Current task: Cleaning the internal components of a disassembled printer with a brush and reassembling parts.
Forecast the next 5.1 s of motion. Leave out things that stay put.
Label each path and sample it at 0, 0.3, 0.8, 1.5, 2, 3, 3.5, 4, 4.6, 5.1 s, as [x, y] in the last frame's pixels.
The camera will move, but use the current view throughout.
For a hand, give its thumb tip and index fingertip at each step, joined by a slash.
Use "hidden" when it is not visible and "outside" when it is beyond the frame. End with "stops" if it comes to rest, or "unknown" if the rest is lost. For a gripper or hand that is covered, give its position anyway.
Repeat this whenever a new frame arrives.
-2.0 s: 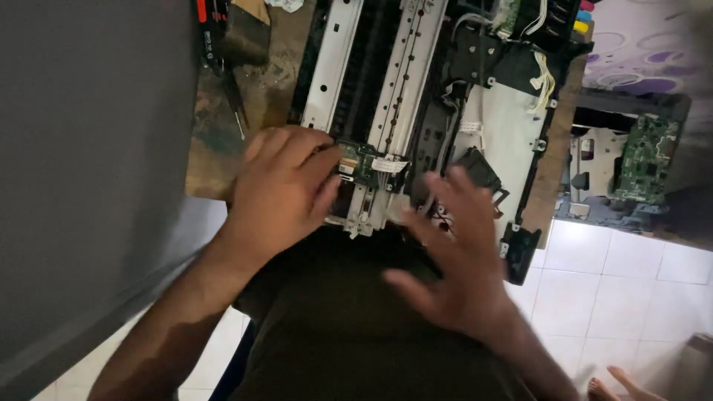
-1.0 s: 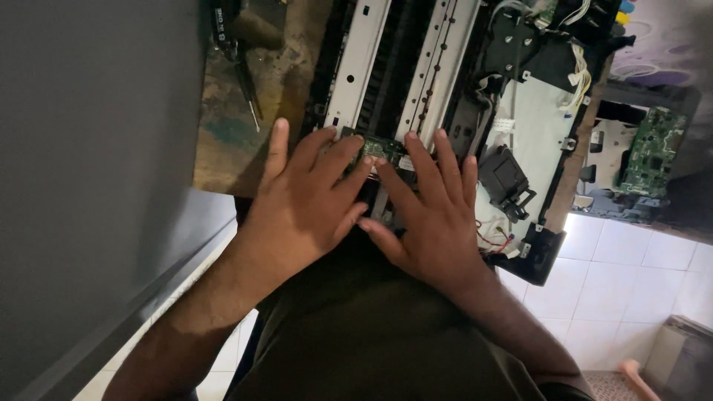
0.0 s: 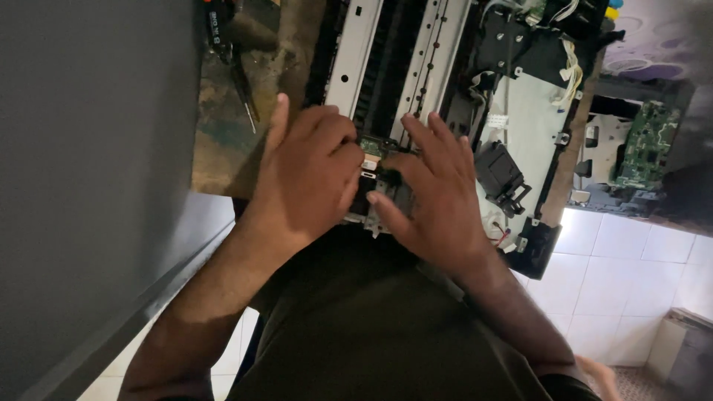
printhead carriage with small green circuit board: [371, 163] [371, 161] [370, 162] [370, 161] [370, 162] [369, 162] [372, 164] [387, 164] [387, 164] [399, 161]
left hand: [355, 169]/[355, 167] [358, 165]/[353, 166] [351, 176]/[348, 157] [349, 177]/[354, 162] [358, 157]/[355, 155] [352, 150]/[357, 151] [362, 156]/[355, 158] [341, 99]/[334, 63] [361, 151]/[376, 98] [381, 192]/[407, 138]
right hand: [375, 196]/[384, 163] [369, 200]/[381, 166] [369, 203]/[383, 157] [372, 205]/[382, 161] [388, 178]/[389, 156] [386, 153]/[385, 164] [391, 162]/[390, 169] [599, 190]/[627, 170] [595, 269]/[589, 255] [641, 213]/[657, 188]

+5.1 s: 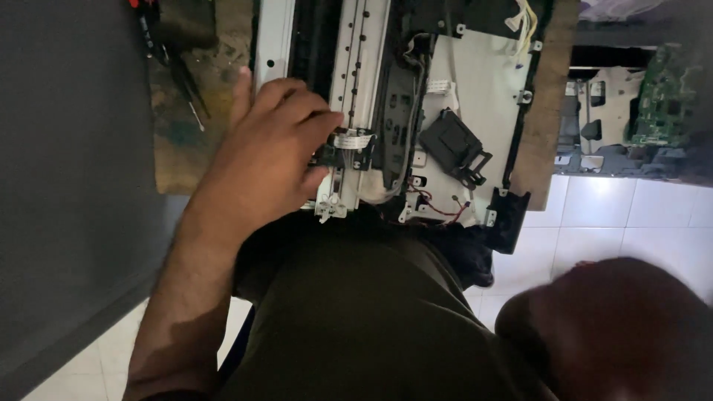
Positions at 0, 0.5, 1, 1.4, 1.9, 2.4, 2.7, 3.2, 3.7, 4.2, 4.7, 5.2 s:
black plastic carriage cover: [455, 147] [455, 147] [453, 147] [449, 150] [434, 171] [404, 160] [382, 161] [298, 164] [297, 169] stops
printhead carriage with small green circuit board: [332, 143] [333, 124] [322, 161] [323, 178] [291, 188] [303, 185] [304, 174] [275, 167] stops
left hand: [323, 177]/[339, 118] [342, 143]/[339, 95] [320, 192]/[334, 141] [316, 206]/[328, 163] [255, 167]/[262, 113] [294, 199]/[293, 175] [297, 193]/[305, 147] [229, 161]/[236, 113] [243, 162]/[243, 118] [251, 163]/[253, 118] [255, 164]/[259, 119] [255, 163]/[261, 121]
right hand: [576, 170]/[580, 139] [488, 172]/[503, 144] [443, 172]/[458, 135] [437, 175]/[449, 130] [409, 193]/[421, 144] [384, 183]/[395, 133] [368, 186]/[374, 140] [304, 197]/[287, 158] [302, 199]/[285, 162] [296, 195]/[279, 162] [297, 201]/[278, 164] [294, 195]/[277, 161]

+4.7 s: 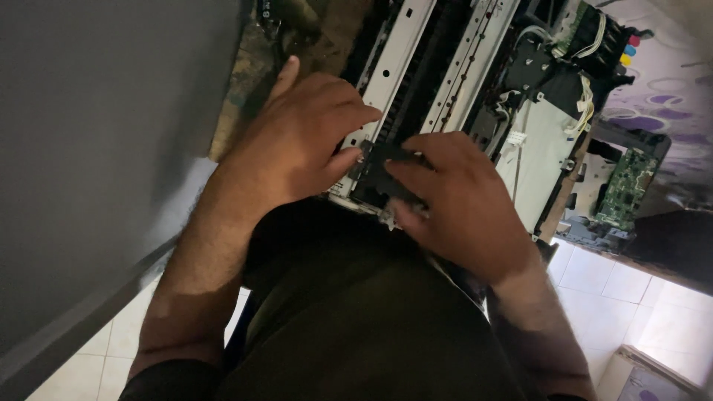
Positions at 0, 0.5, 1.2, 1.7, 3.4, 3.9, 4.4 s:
black plastic carriage cover: [389, 172] [388, 173] [381, 173] [398, 179] hidden hidden outside
printhead carriage with small green circuit board: [362, 165] [362, 165] [382, 180] [395, 190] hidden hidden outside
left hand: [354, 158]/[376, 118] [351, 157]/[375, 120] [363, 185]/[387, 129] [375, 196]/[399, 158] unknown
right hand: [392, 203]/[388, 164] [389, 196]/[385, 161] [381, 199]/[382, 161] [397, 249]/[420, 183] [655, 268]/[639, 204] [622, 258]/[594, 193] [613, 245]/[591, 184]

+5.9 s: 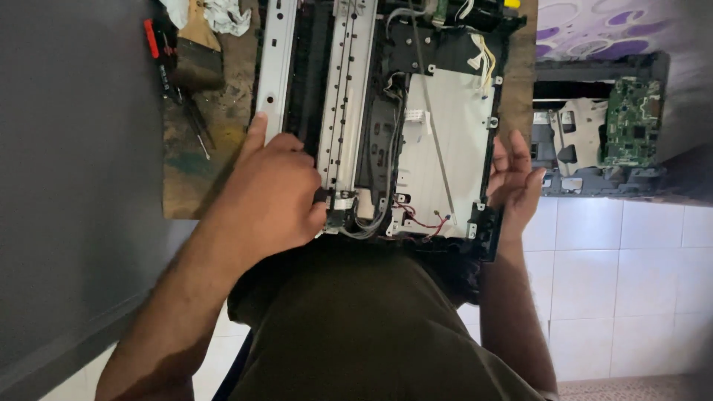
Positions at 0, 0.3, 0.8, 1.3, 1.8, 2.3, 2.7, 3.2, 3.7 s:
printhead carriage with small green circuit board: [332, 205] [303, 211] stops
wooden paintbrush with red tip: [198, 30] [198, 30] [198, 30] [200, 36] [197, 120] [320, 113] [249, 167] [260, 120] [269, 182]
left hand: [324, 211]/[302, 207] [288, 177]/[297, 140] [192, 94]/[143, 72] [196, 76]/[183, 77] [160, 149]/[165, 154] [252, 150]/[264, 140] [173, 107]/[165, 73] [172, 107]/[148, 70] [175, 103]/[146, 66]
right hand: [542, 172]/[512, 136] [538, 173]/[513, 139] [522, 173]/[505, 141] [519, 172]/[508, 138] [584, 169]/[593, 140] [285, 143]/[268, 119] [224, 173]/[217, 181] [248, 125]/[210, 129] [282, 185]/[227, 182]

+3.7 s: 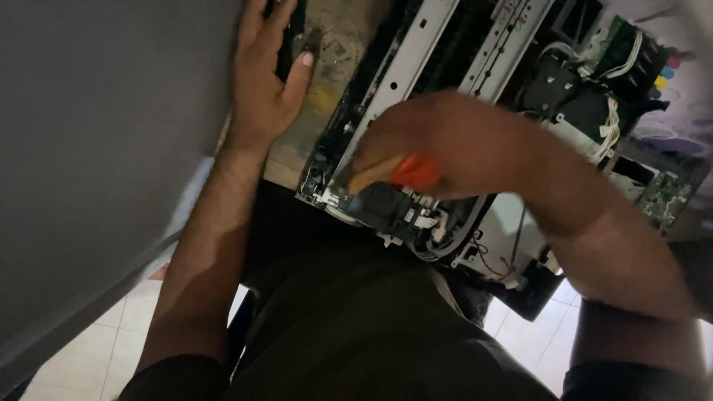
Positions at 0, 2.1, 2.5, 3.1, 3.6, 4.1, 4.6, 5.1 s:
wooden paintbrush with red tip: [377, 175] hidden [467, 37] [437, 122] [450, 97] [449, 129] [444, 166] [459, 121]
left hand: [305, 47]/outside [318, 52]/outside [318, 52]/outside [317, 49]/outside [319, 51]/outside [316, 47]/outside [313, 48]/outside [312, 51]/outside

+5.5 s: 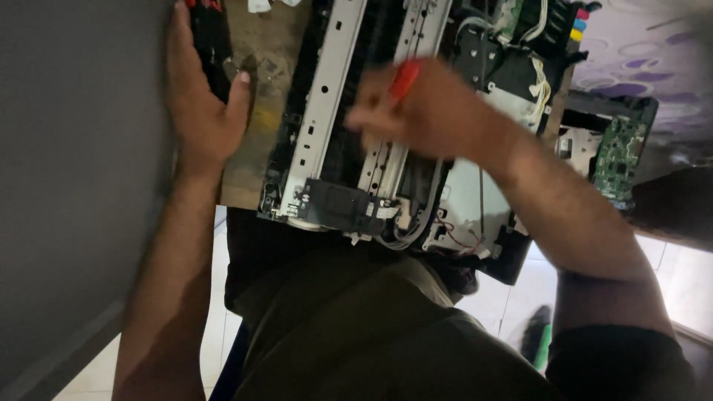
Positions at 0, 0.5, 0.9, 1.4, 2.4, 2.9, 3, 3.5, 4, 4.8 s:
wooden paintbrush with red tip: [383, 107] [423, 130] [429, 137] [448, 70] [454, 15] [461, 22] [463, 23] [464, 46] [426, 151] outside
left hand: [238, 70]/[180, 16] [238, 70]/[185, 14] [238, 69]/[185, 17] [236, 70]/[186, 16] [237, 69]/[185, 15] [241, 71]/[186, 13] [242, 73]/[185, 12] [243, 78]/[188, 11] [244, 78]/[194, 18] [247, 77]/[190, 9]
right hand: [349, 112]/[362, 123] [388, 137]/[388, 139] [386, 143]/[386, 152] [402, 78]/[406, 84] outside unknown

